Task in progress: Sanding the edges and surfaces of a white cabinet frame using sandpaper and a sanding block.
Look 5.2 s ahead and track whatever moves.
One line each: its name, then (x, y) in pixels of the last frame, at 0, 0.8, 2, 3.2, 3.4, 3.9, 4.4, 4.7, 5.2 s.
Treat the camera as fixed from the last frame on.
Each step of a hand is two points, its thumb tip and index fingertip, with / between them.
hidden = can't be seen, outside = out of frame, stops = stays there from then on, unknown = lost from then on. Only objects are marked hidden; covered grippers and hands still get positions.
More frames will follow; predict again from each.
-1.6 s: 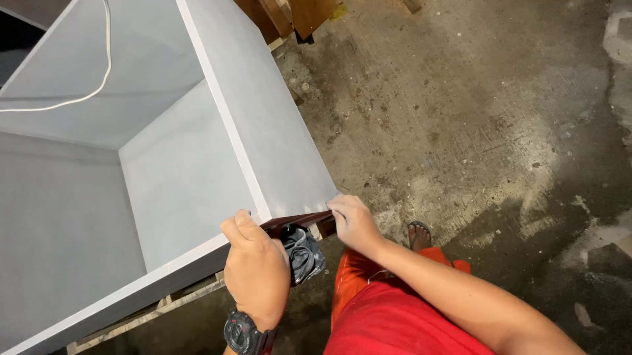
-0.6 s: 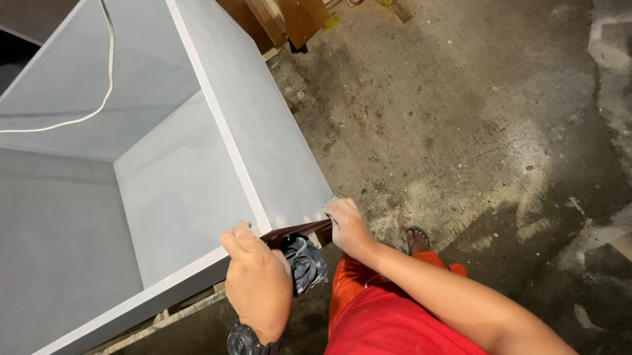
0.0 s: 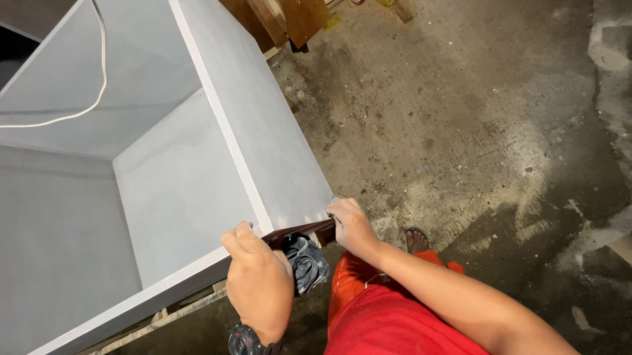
gray sandpaper piece: (332, 215) (332, 221) (335, 215) (355, 220) (364, 222) (368, 218) (362, 212) (356, 196) (345, 221)
right hand: (336, 215)/(325, 212) (340, 224)/(325, 218) (336, 220)/(326, 214) (353, 212)/(342, 213) (362, 213)/(350, 212) (368, 197)/(357, 213) (356, 223)/(355, 197) (352, 204)/(350, 190) (343, 227)/(338, 215)

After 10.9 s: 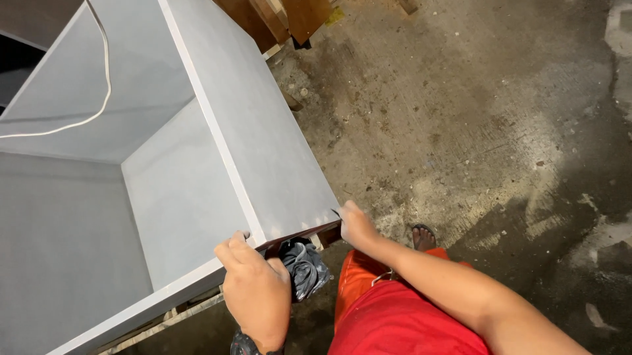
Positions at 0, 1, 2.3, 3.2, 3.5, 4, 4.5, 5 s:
gray sandpaper piece: (337, 214) (338, 219) (341, 216) (332, 198) (361, 214) (345, 259) (308, 265) (225, 335)
crumpled dark gray rag: (305, 269) (305, 270) (307, 269) (306, 269) (318, 281) (358, 308) (330, 321) (352, 241)
left hand: (261, 267)/(241, 237) (261, 270)/(242, 240) (265, 264)/(246, 236) (265, 263)/(245, 230) (304, 276)/(297, 265) (354, 276)/(351, 279) (311, 277)/(307, 276) (217, 339)/(227, 322)
right hand: (348, 219)/(337, 218) (352, 224)/(346, 229) (346, 217)/(345, 224) (335, 199)/(327, 199) (366, 211)/(357, 202) (348, 261)/(348, 251) (328, 310)/(327, 272) (365, 228)/(352, 205)

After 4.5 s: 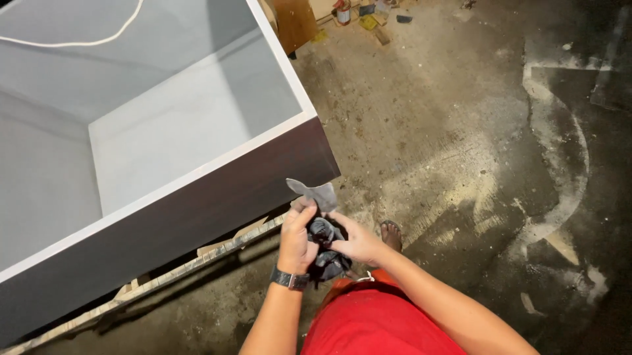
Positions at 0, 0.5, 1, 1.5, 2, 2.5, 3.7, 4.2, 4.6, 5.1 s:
gray sandpaper piece: (313, 193) (255, 209) (244, 123) (246, 103) (248, 99) (233, 104) (244, 98) (238, 93) (228, 83) (219, 100)
crumpled dark gray rag: (329, 251) (365, 154) (327, 157) (356, 155) (335, 151) (294, 63) (324, 121) (322, 124) (272, 28) outside
left hand: (315, 204)/(311, 204) (249, 208)/(256, 200) (241, 123)/(249, 121) (248, 112)/(254, 112) (255, 101)/(261, 106) (243, 109)/(243, 111) (240, 100)/(244, 104) (243, 105)/(245, 114) (233, 89)/(238, 84) (227, 106)/(235, 120)
right hand: (326, 245)/(324, 213) (380, 136)/(366, 124) (335, 158)/(328, 149) (359, 131)/(357, 130) (328, 154)/(323, 150) (294, 60)/(274, 53) (329, 125)/(320, 113) (321, 102)/(312, 104) (277, 26)/(266, 23) (262, 4)/outside

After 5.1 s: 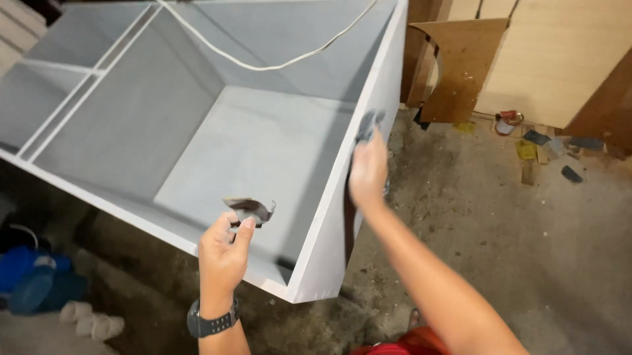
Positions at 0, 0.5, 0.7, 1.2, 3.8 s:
gray sandpaper piece: (249, 210) (259, 225) (261, 244) (261, 194) (295, 173)
crumpled dark gray rag: (370, 133) (360, 203) (368, 145) (398, 30) (356, 212)
left hand: (250, 221)/(248, 234) (263, 234)/(256, 258) (271, 255)/(274, 244) (268, 196)/(274, 200) (295, 185)/(303, 201)
right hand: (363, 144)/(367, 121) (342, 204)/(330, 203) (358, 141)/(350, 132) (386, 32)/(390, 17) (348, 212)/(355, 203)

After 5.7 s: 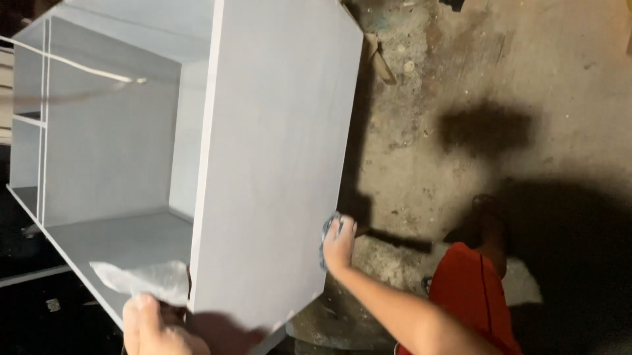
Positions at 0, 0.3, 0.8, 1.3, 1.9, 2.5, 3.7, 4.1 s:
gray sandpaper piece: (143, 280) (150, 272) (172, 256) (297, 256) (352, 267) (338, 278) (283, 318) outside
crumpled dark gray rag: (332, 237) (339, 315) (393, 248) (414, 181) (392, 278) (371, 342) outside outside
left hand: (147, 309)/(170, 319) (153, 292)/(169, 313) (175, 276)/(192, 290) (301, 268)/(319, 277) (358, 277)/(363, 261) (336, 339)/outside outside outside
right hand: (337, 222)/(338, 222) (333, 289)/(339, 291) (387, 212)/(396, 213) (393, 139)/(398, 140) (336, 238)/(332, 259) (347, 274)/(357, 277) (264, 295)/(252, 273) outside/(213, 335)

